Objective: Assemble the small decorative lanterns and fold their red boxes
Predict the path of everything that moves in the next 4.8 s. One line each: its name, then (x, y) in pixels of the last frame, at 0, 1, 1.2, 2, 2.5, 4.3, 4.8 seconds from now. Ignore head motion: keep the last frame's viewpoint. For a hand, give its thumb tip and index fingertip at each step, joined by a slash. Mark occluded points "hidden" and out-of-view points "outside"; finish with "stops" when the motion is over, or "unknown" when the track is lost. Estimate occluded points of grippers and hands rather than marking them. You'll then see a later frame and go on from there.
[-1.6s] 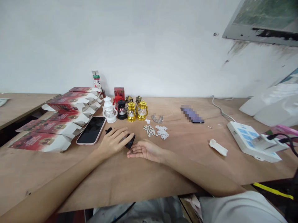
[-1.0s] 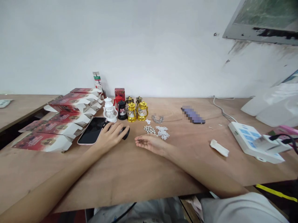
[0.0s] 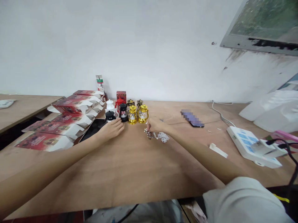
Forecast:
black mini lantern: (110, 119) (105, 123) stops
red cardboard lantern box: (121, 97) (121, 97) (121, 97) (139, 123) (133, 129) (84, 142) (98, 144)
left hand: (118, 127)/(125, 127) (131, 144)/(132, 134) (131, 144)/(130, 134) (130, 139)/(132, 128) (122, 127)/(125, 128) (91, 158)/(77, 135) (108, 153)/(110, 138)
right hand: (152, 131)/(147, 132) (126, 90)/(121, 86) (121, 97)/(121, 91) (158, 120)/(154, 114) (157, 129)/(152, 125) (129, 112)/(128, 114) (118, 147)/(123, 139)

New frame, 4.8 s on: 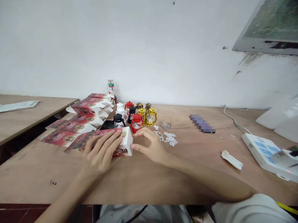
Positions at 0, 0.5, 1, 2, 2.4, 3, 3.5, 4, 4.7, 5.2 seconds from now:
red cardboard lantern box: (113, 142) (116, 141) (124, 158) (87, 122) (80, 117) (79, 117) (80, 114) stops
red mini lantern: (137, 123) (137, 123) (137, 123) (137, 123) (137, 123) (137, 123) (140, 127) (139, 129) (142, 134) (146, 136)
thin metal wire handle: hidden hidden hidden hidden hidden hidden hidden hidden (150, 139) (157, 135)
left hand: (120, 151)/(124, 137) (124, 152)/(125, 135) (131, 170)/(132, 146) (93, 128)/(91, 115) (87, 120)/(90, 107) (87, 120)/(89, 108) (132, 153)/(136, 135) (137, 137)/(136, 127) (141, 142)/(135, 137) (144, 145)/(137, 140)
right hand: (130, 145)/(134, 139) (139, 148)/(139, 140) (134, 153)/(130, 146) (148, 145)/(137, 138) (143, 138)/(135, 129) (137, 123)/(133, 110) (140, 132)/(135, 124) (141, 134)/(132, 132) (155, 142)/(153, 143) (157, 130)/(158, 135)

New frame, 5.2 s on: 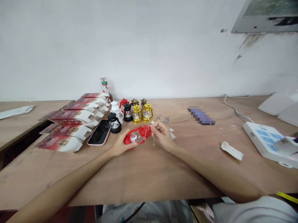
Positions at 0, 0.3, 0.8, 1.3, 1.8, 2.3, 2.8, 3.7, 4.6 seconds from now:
red mini lantern: (137, 136) (136, 135) (129, 135) (133, 148) (138, 148) (136, 147) stops
thin metal wire handle: (151, 132) (166, 118) hidden hidden hidden hidden hidden hidden hidden
left hand: (139, 144)/(133, 138) (135, 143)/(130, 135) (136, 139)/(129, 130) (138, 146)/(141, 139) (140, 148)/(144, 141) (138, 147)/(142, 139) stops
right hand: (150, 127)/(152, 132) (167, 110)/(168, 114) (163, 117)/(162, 118) (141, 147)/(139, 146) (149, 146)/(143, 150) (155, 121)/(153, 123) (163, 125)/(161, 120) (167, 117)/(165, 114) (144, 147)/(142, 149)

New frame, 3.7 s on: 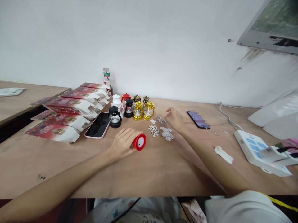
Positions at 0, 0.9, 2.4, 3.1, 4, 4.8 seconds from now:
red mini lantern: (138, 141) (138, 143) (132, 139) (129, 135) (133, 136) (131, 138)
left hand: (137, 142)/(142, 134) (138, 142)/(143, 134) (141, 138)/(144, 137) (133, 133)/(139, 131) (133, 134)/(137, 130) (138, 138)/(142, 133)
right hand: (167, 117)/(166, 113) (145, 144)/(142, 145) (144, 140)/(144, 147) (165, 125)/(164, 127) (167, 126)/(165, 125) (139, 141)/(141, 144)

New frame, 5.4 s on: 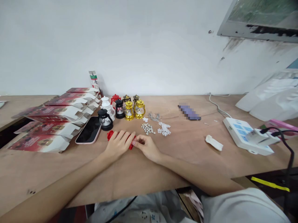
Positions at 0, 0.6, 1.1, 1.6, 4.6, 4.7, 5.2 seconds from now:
red mini lantern: (122, 139) (122, 140) (126, 124) (134, 114) (121, 121) stops
left hand: (131, 138)/(133, 133) (129, 136)/(132, 131) (140, 128)/(139, 129) (145, 124)/(146, 124) (169, 170)/(165, 159) (187, 175)/(183, 162) (196, 172)/(200, 161)
right hand: (129, 141)/(133, 145) (132, 139)/(133, 141) (141, 129)/(143, 131) (144, 125)/(146, 128) (89, 195)/(65, 187) (89, 193)/(63, 202) (92, 167)/(81, 169)

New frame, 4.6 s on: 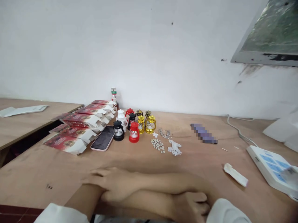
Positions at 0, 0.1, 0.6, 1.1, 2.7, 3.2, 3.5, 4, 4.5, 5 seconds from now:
red mini lantern: (134, 133) (134, 133) (134, 133) (134, 133) (134, 133) (134, 133) (134, 133) (135, 136) (135, 141) (134, 140)
left hand: (179, 196)/(175, 181) (200, 207)/(196, 190) (211, 205)/(217, 192) outside unknown
right hand: (97, 199)/(80, 185) (98, 196)/(77, 198) (104, 171)/(95, 170) (130, 168)/(118, 163) (131, 166)/(128, 165) (130, 166)/(129, 165) (132, 157)/(127, 150) (136, 139)/(134, 137) (156, 140)/(153, 136) (155, 141)/(154, 142)

